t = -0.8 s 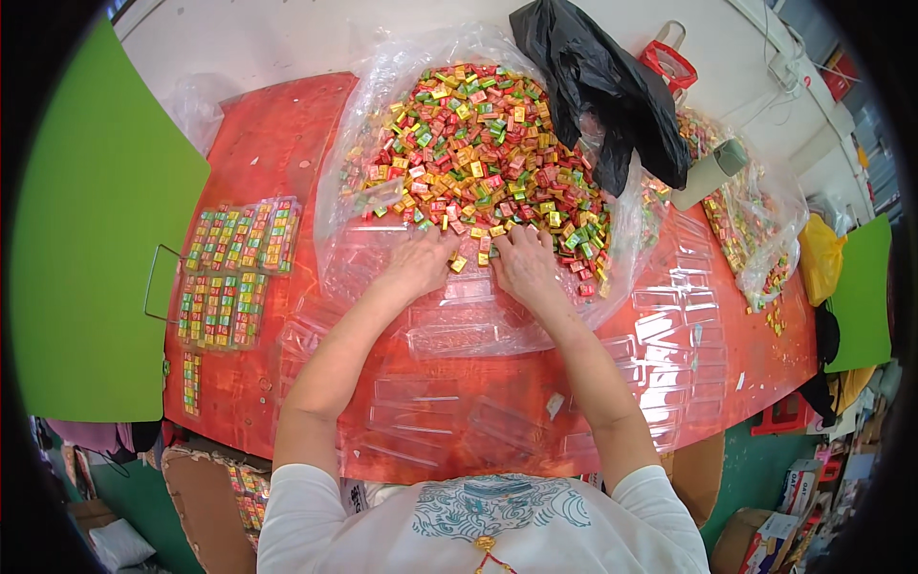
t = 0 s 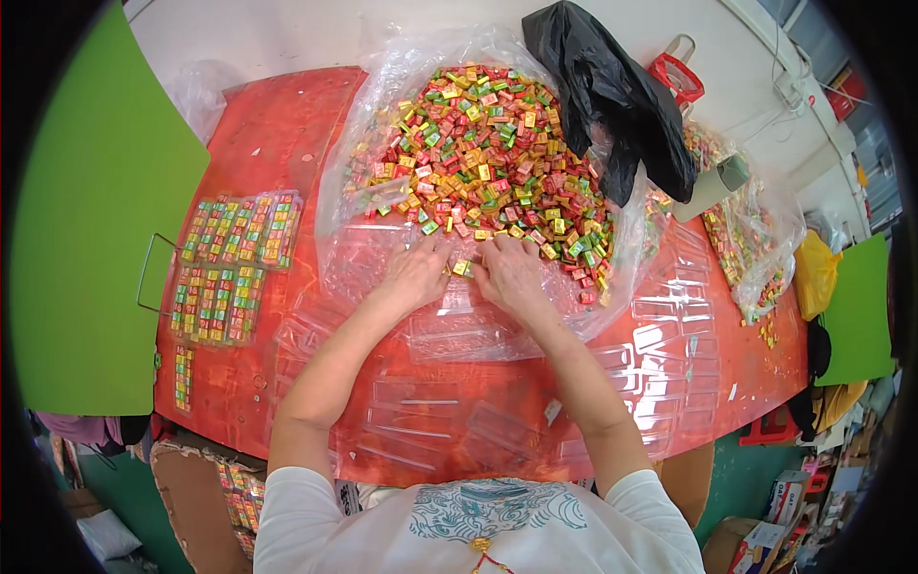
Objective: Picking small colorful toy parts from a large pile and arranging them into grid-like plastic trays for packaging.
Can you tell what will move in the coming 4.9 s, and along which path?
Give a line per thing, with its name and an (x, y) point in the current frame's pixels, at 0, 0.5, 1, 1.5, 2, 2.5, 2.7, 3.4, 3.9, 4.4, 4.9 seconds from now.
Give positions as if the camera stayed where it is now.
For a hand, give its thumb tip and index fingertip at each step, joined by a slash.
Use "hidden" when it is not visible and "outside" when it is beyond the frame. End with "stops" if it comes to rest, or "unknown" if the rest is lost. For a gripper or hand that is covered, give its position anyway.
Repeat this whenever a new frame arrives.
row of small colorful wrapped pieces: (463, 267) (461, 270) (457, 266) (457, 263) (460, 267) (466, 267) (472, 265) (479, 264) stops
left hand: (442, 276)/(446, 246) (442, 270)/(440, 248) (435, 270)/(440, 234) (443, 271)/(449, 241) (443, 271)/(446, 247) (449, 273)/(454, 252) (455, 278)/(457, 253) (466, 275)/(466, 259) (467, 275)/(468, 259) (469, 273)/(470, 257) (461, 274)/(469, 247)
right hand: (478, 268)/(484, 254) (463, 236)/(473, 228) (465, 273)/(479, 256) (462, 274)/(464, 251) (467, 274)/(472, 256) (479, 276)/(483, 257) (494, 270)/(500, 254) (494, 250)/(500, 240) (500, 270)/(504, 260) (512, 252)/(511, 239) (509, 268)/(510, 246)

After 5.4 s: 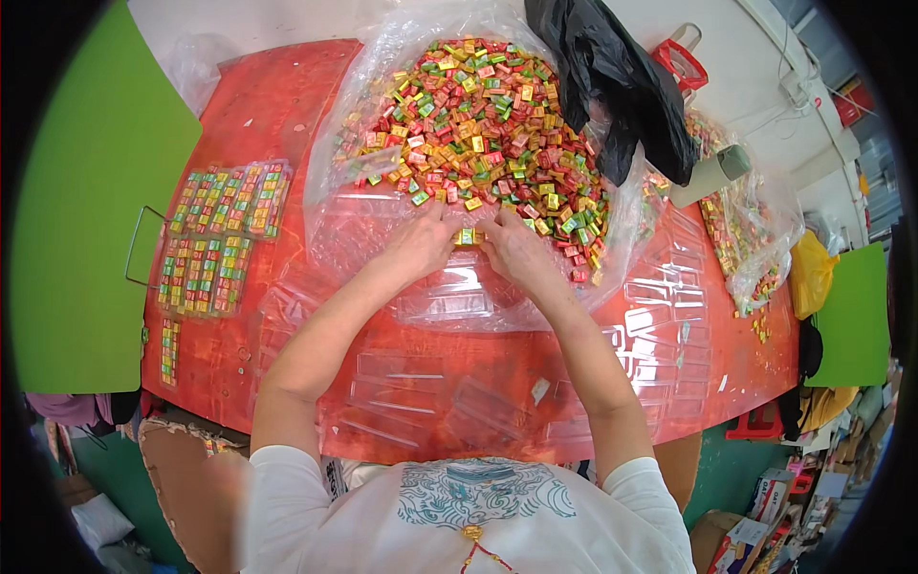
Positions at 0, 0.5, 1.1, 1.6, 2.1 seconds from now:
row of small colorful wrapped pieces: (468, 237) (481, 270) (480, 272) (478, 264) (470, 261)
left hand: (449, 244)/(457, 231) (450, 275)/(462, 249) (447, 289)/(457, 256) (447, 275)/(456, 237) (432, 273)/(444, 233)
right hand: (484, 245)/(483, 232) (502, 272)/(500, 246) (506, 275)/(505, 257) (503, 269)/(509, 250) (501, 279)/(505, 253)

